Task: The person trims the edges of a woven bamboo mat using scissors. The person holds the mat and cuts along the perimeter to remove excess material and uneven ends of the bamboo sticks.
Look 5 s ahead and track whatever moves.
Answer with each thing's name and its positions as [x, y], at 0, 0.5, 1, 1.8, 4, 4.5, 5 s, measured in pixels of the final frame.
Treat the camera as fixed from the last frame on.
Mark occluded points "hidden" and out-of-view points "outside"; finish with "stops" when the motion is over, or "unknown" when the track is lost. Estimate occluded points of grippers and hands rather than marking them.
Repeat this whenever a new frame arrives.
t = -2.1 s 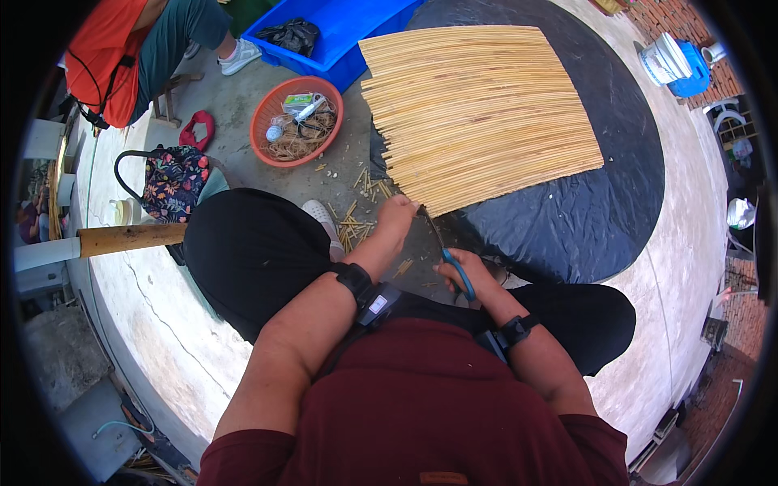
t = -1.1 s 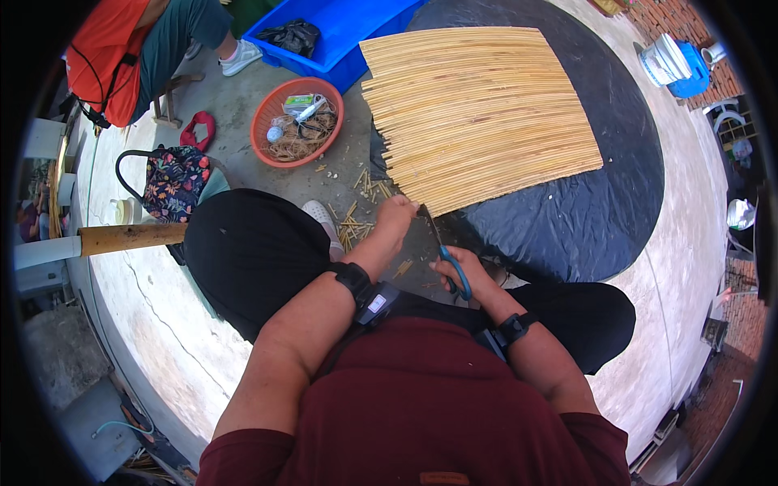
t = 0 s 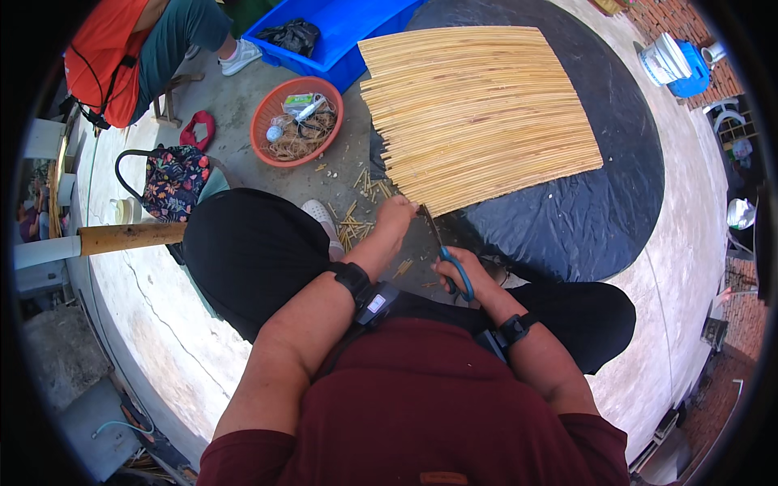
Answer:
blue-handled scissors: [444, 252] [444, 250] [446, 253] [445, 253] [443, 252] [443, 253] [445, 268]

